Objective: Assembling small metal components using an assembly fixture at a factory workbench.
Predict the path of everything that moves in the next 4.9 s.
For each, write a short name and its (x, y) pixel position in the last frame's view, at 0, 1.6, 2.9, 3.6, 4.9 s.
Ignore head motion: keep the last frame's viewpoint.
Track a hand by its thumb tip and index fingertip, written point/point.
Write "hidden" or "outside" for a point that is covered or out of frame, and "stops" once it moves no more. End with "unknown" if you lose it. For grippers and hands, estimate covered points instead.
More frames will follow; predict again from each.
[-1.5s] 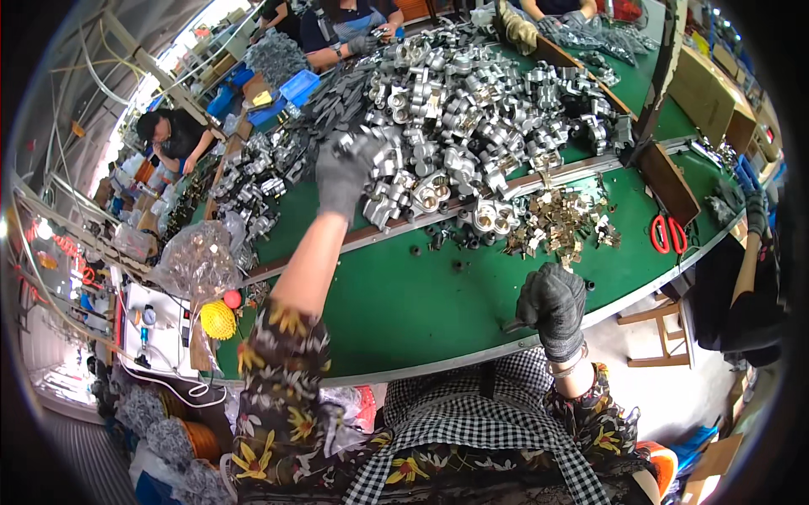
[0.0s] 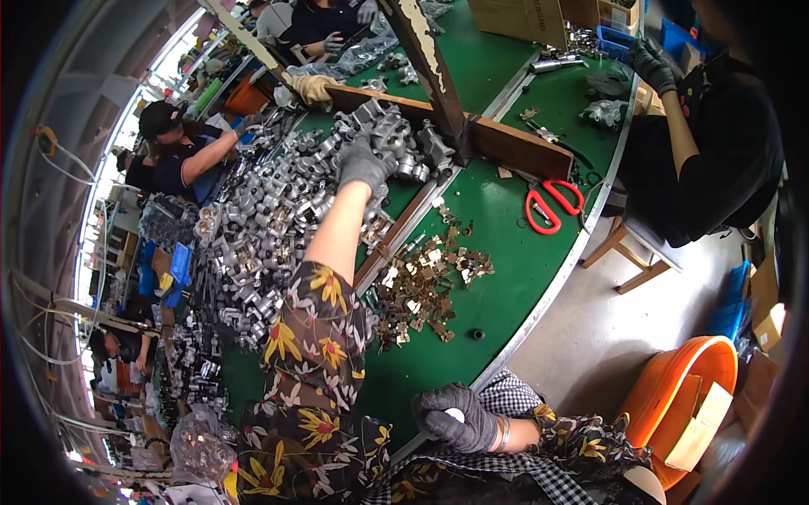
steel cylindrical rod tool: (451, 417) (387, 448) (421, 357) (378, 476) (365, 468)
cast aluminium housing: hidden (350, 466) (364, 468) (364, 480) (372, 492)
small brass clip plate: hidden hidden hidden (355, 480) (381, 491)
left hand: (374, 138)/(372, 134) (325, 477)/(340, 454) (343, 461)/(355, 457) (337, 471)/(359, 453) (344, 483)/(368, 470)
right hand: (424, 421)/(415, 422) (376, 462)/(366, 451) (422, 367)/(408, 361) (375, 487)/(366, 483) (365, 474)/(360, 465)

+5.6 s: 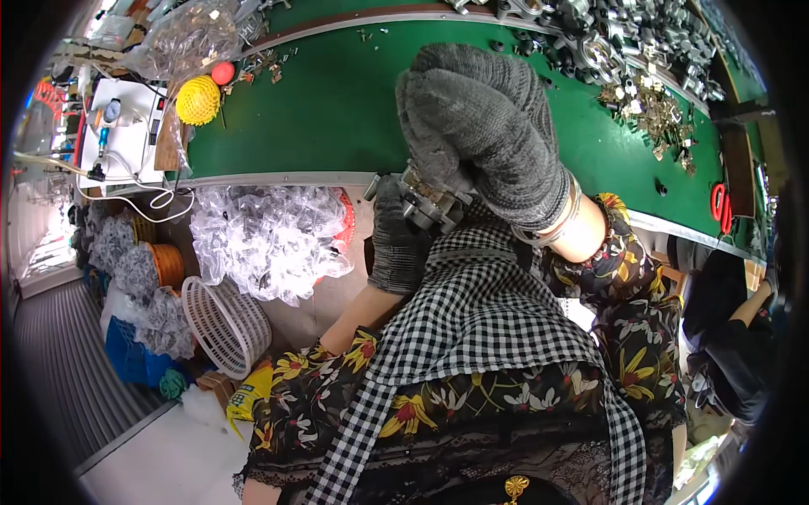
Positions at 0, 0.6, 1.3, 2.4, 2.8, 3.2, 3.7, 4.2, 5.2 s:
steel cylindrical rod tool: hidden hidden hidden (664, 201) (662, 224) (681, 211) (688, 190) (673, 157) (626, 84)
cast aluminium housing: (427, 199) (423, 204) (450, 132) hidden hidden hidden hidden hidden hidden
cast aluminium housing: hidden hidden hidden hidden (675, 39) (559, 103) (433, 182) (447, 181) (442, 182)
small brass clip plate: (427, 193) (427, 197) (460, 132) hidden hidden hidden hidden hidden hidden
left hand: (387, 178)/(416, 171) (379, 176)/(409, 172) (431, 94)/(457, 106) (669, 37)/(662, 4) (662, 44)/(672, 32) (516, 93)/(553, 74) (405, 202)/(409, 167) (425, 206)/(427, 169) (451, 192)/(443, 174)
right hand: (425, 122)/(390, 85) (384, 163)/(337, 103) (640, 129)/(623, 120) (662, 174)/(648, 181) (660, 198)/(647, 197) (671, 177)/(656, 181) (663, 97)/(663, 100) (621, 119)/(622, 108) (603, 86)/(598, 66)

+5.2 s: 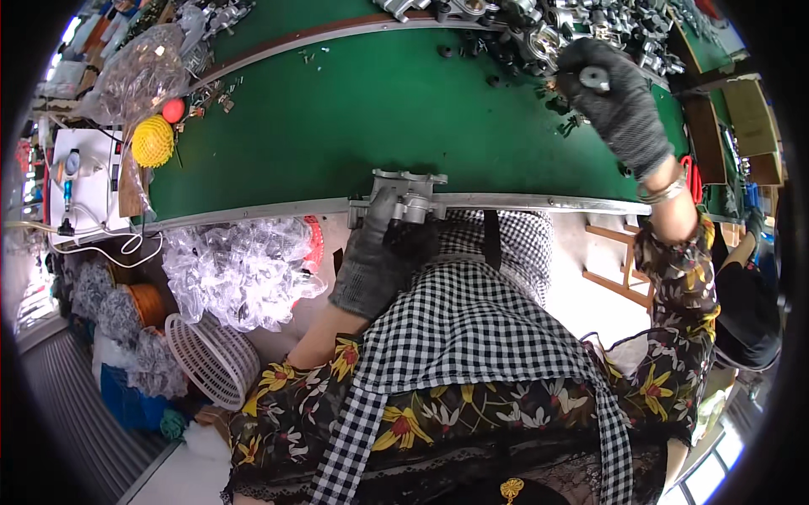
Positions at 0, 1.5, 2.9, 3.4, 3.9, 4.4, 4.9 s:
steel cylindrical rod tool: (593, 80) (405, 182) (392, 187) (403, 125) hidden hidden hidden
cast aluminium housing: (406, 198) (396, 236) (390, 223) (381, 215) (385, 211) (374, 212) (390, 202)
small brass clip plate: hidden (407, 242) (397, 231) (390, 214) (394, 209) (394, 203) (395, 197)
left hand: (415, 208)/(406, 189) (363, 166)/(402, 173) (376, 213)/(372, 189) (356, 201)/(379, 195) (406, 212)/(395, 195) (397, 206)/(385, 190) (347, 183)/(383, 183)
right hand: (568, 83)/(563, 63) (411, 225)/(391, 195) (385, 195)/(379, 173) (367, 159)/(380, 144) (432, 159)/(409, 107) (348, 168)/(335, 146) (539, 126)/(505, 81)

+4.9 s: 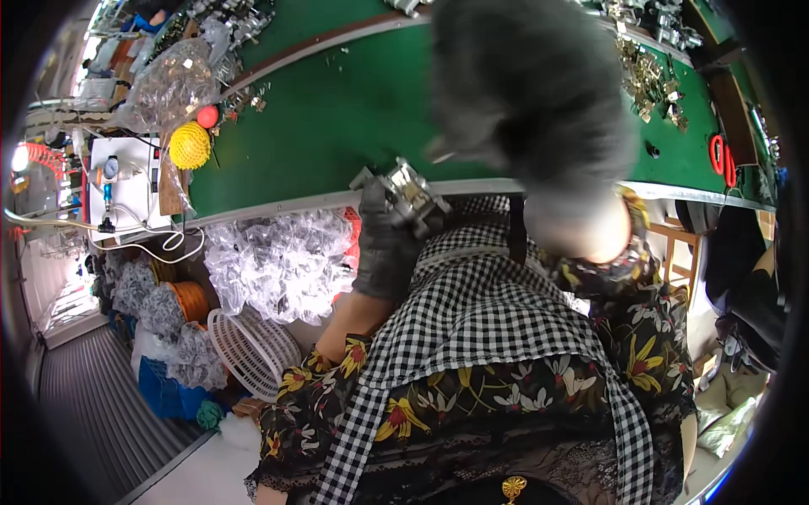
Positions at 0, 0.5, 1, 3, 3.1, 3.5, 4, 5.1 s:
steel cylindrical rod tool: hidden (656, 159) (631, 152) (554, 235) (501, 152) (521, 160) hidden (436, 176)
cast aluminium housing: (406, 196) (431, 13) hidden hidden hidden hidden hidden hidden
cast aluminium housing: hidden hidden hidden (453, 169) (455, 171) (473, 172) (433, 226) (415, 232)
small brass clip plate: (410, 191) (436, 9) hidden hidden hidden hidden hidden hidden
left hand: (362, 180)/(399, 178) outside outside (419, 112)/(459, 107) (410, 113)/(454, 116) (447, 132)/(471, 133) (401, 208)/(433, 202) (382, 196)/(415, 201)
right hand: (476, 93)/(447, 60) (636, 119)/(620, 149) (616, 121)/(612, 142) (488, 118)/(487, 143) (476, 174)/(477, 143) (486, 182)/(494, 156) (614, 120)/(619, 108) (420, 206)/(418, 191)

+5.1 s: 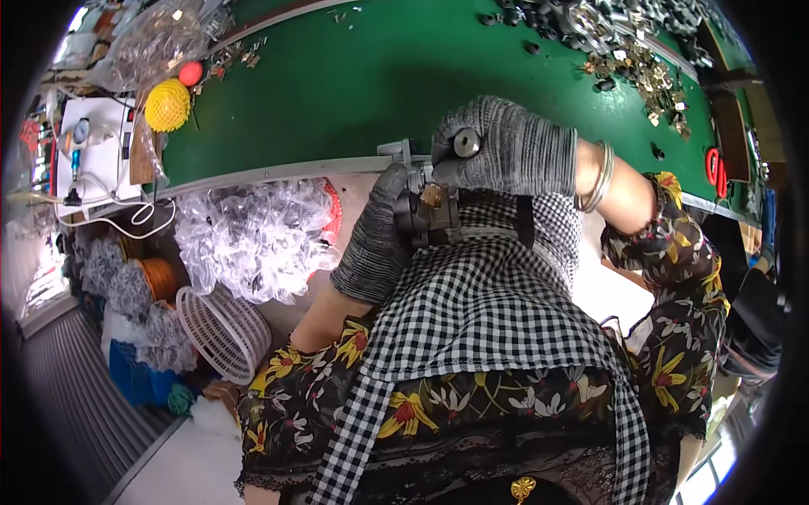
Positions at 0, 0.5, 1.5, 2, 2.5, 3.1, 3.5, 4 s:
steel cylindrical rod tool: (465, 143) (445, 164) (443, 147) (586, 98) (523, 80) (571, 79) hidden hidden
cast aluminium housing: (425, 202) (422, 208) (428, 191) (443, 186) (435, 182) (427, 182) (438, 189) (464, 73)
small brass clip plate: (432, 197) (433, 215) (442, 198) hidden hidden hidden hidden (472, 65)
left hand: (392, 161)/(425, 170) (402, 156)/(428, 168) (403, 146)/(425, 157) (428, 162)/(440, 153) (404, 142)/(439, 143) (393, 158)/(421, 152) (400, 147)/(432, 140) (437, 20)/(468, 41)
right hand: (447, 172)/(442, 157) (445, 164)/(432, 161) (448, 165)/(446, 158) (495, 96)/(483, 13) (470, 65)/(429, 57) (467, 120)/(430, 29) (434, 132)/(439, 48) (660, 108)/(640, 122)

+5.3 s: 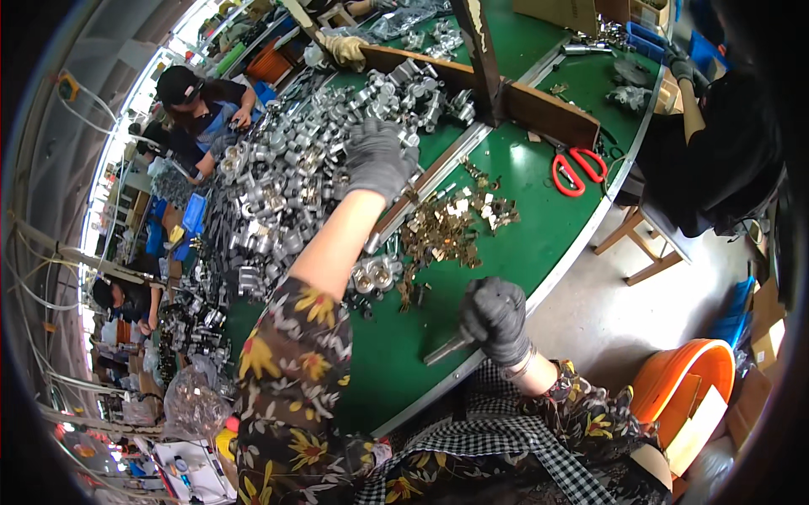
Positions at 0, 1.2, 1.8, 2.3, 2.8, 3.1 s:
steel cylindrical rod tool: (450, 347) (458, 339) (455, 336) (445, 408) (458, 416) (466, 386)
cast aluminium housing: hidden hidden (347, 149) (364, 326) (381, 437) (374, 443)
left hand: (412, 150)/(393, 129) (387, 122)/(394, 121) (325, 140)/(338, 134) (370, 353)/(370, 346) (324, 446)/(352, 419) (350, 448)/(378, 429)
right hand: (481, 293)/(481, 309) (507, 263)/(505, 283) (502, 259)/(502, 281) (403, 315)/(406, 339) (391, 430)/(383, 410) (383, 381)/(388, 366)

